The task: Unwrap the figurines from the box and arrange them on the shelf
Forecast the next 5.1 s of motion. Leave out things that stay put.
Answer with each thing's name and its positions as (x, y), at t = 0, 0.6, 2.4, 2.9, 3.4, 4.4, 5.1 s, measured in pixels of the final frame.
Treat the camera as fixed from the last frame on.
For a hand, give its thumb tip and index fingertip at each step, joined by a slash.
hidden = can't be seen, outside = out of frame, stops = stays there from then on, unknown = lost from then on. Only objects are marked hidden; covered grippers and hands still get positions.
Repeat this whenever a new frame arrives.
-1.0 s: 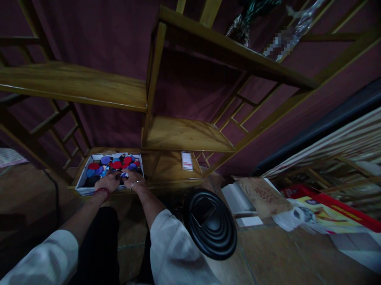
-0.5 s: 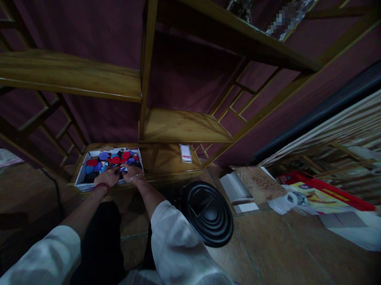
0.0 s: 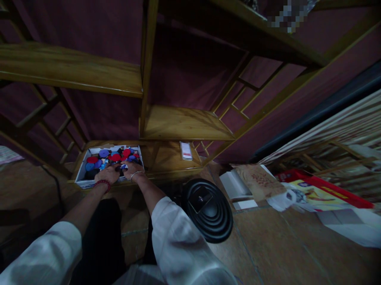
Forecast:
left hand: (120, 168)/(121, 165) (121, 168)/(121, 165) (121, 167)/(116, 162) (120, 166)/(117, 164) (118, 167)/(118, 164) (113, 164)/(116, 161) (118, 167)/(115, 162)

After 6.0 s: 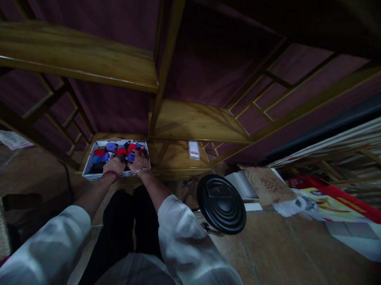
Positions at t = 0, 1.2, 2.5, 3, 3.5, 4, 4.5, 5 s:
right hand: (129, 163)/(134, 151) (133, 156)/(134, 151) (133, 158)/(132, 152) (133, 157)/(131, 151) (130, 159)/(128, 150) (125, 159)/(127, 152) (130, 157)/(128, 153) (132, 156)/(128, 154)

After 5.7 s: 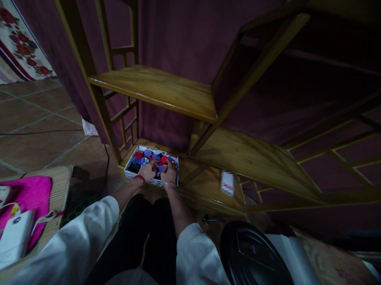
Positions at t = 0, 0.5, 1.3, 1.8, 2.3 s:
right hand: (167, 169)/(166, 160) (167, 170)/(165, 164) (168, 169)/(165, 164) (162, 170)/(160, 165) (164, 168)/(162, 167)

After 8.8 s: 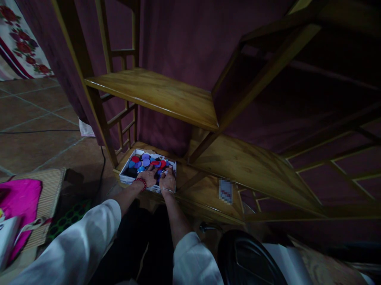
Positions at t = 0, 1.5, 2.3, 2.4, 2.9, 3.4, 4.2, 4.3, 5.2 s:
left hand: (156, 177)/(158, 169) (157, 178)/(157, 174) (156, 173)/(157, 171) (157, 173)/(157, 171) (154, 173)/(156, 166) (154, 175)/(157, 171) (135, 171)/(137, 171) stops

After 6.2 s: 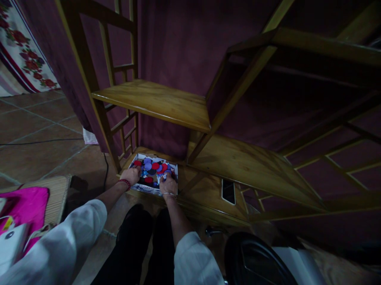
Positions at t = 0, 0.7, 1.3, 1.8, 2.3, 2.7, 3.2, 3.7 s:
figurine with dark gray base: hidden (140, 168) (144, 160) (151, 159) (153, 162) stops
black and white patterned figurine: (164, 177) (165, 175) (168, 172) (161, 161) stops
left hand: (141, 171)/(140, 173) (142, 168)/(143, 168) (148, 156)/(149, 157) (149, 156)/(151, 155) (150, 160)/(153, 158) (150, 159)/(154, 156) (152, 160)/(154, 155) (154, 162)/(156, 154)
right hand: (163, 177)/(165, 176) (164, 174)/(166, 172) (166, 171)/(166, 170) (160, 159)/(162, 158) (165, 161)/(165, 160) (163, 161)/(164, 161) (161, 161)/(163, 159) (160, 161)/(162, 159)

